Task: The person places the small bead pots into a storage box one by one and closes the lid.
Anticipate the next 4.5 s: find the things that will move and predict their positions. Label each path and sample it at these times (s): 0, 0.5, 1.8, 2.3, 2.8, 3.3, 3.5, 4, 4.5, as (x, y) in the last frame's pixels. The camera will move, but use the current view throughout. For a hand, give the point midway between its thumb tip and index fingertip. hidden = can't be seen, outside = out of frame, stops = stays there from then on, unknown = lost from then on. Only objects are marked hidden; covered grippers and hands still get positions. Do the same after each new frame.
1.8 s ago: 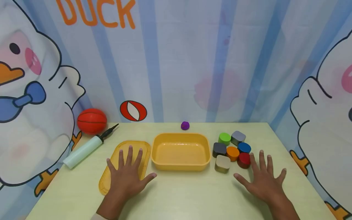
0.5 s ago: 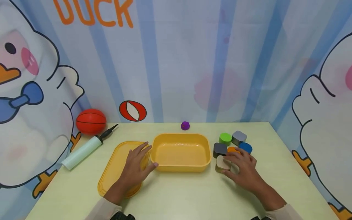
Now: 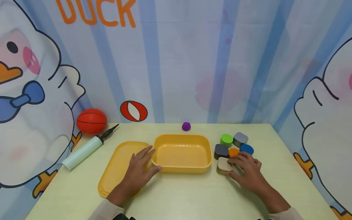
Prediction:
beige square bead pot: (224, 166) (224, 166) (225, 148) (211, 139) (199, 138) (185, 140) (181, 142) (173, 144) (168, 145)
right hand: (223, 162) (223, 162) (225, 146) (213, 138) (199, 136) (188, 139) (184, 140) (176, 143) (170, 143)

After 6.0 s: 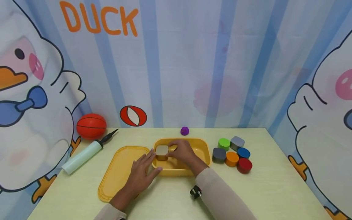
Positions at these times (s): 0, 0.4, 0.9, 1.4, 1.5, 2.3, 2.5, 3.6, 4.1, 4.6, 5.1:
dark gray square bead pot: (219, 155) (219, 155) (219, 155) (219, 155) (219, 155) (219, 155) (219, 155) (219, 155) (219, 151) (219, 143) (210, 137)
right hand: (168, 147) (175, 143) (188, 140) (204, 138) (207, 139) (217, 144) (217, 146) (216, 151) (217, 148) (217, 142) (209, 137)

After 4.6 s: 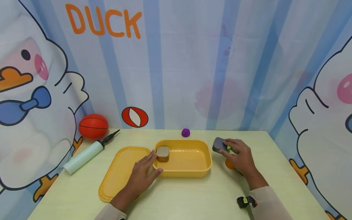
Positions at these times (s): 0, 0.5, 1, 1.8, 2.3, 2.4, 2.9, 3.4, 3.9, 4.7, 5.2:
dark gray square bead pot: (219, 145) (211, 138) (193, 139) (177, 152) (172, 160) (171, 161) (168, 162) (165, 162) stops
right hand: (218, 144) (210, 139) (194, 139) (178, 148) (173, 157) (172, 158) (169, 160) (167, 158) (166, 158) (166, 157) (176, 151)

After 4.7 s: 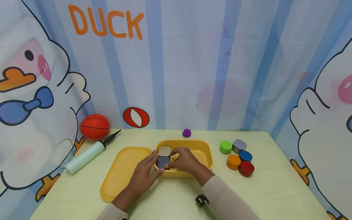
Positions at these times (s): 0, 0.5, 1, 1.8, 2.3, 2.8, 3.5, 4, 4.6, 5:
right hand: (168, 157) (177, 151) (190, 144) (212, 139) (224, 140) (232, 142) stops

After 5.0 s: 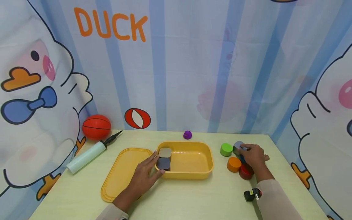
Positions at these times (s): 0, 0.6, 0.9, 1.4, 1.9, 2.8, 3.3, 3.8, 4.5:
light gray square bead pot: (239, 147) (238, 141) (236, 138) (225, 137) (214, 138) (190, 143) (183, 151) (179, 154) (178, 154)
right hand: (235, 144) (234, 138) (231, 137) (222, 138) (212, 138) (190, 143) (183, 149) (179, 150) (179, 150)

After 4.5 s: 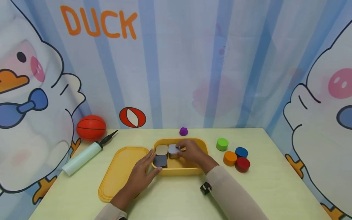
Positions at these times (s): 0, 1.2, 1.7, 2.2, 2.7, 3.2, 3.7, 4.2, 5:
right hand: (176, 147) (175, 147) (183, 142) (198, 136) (211, 136) (215, 137) (216, 139) (218, 140) (216, 143)

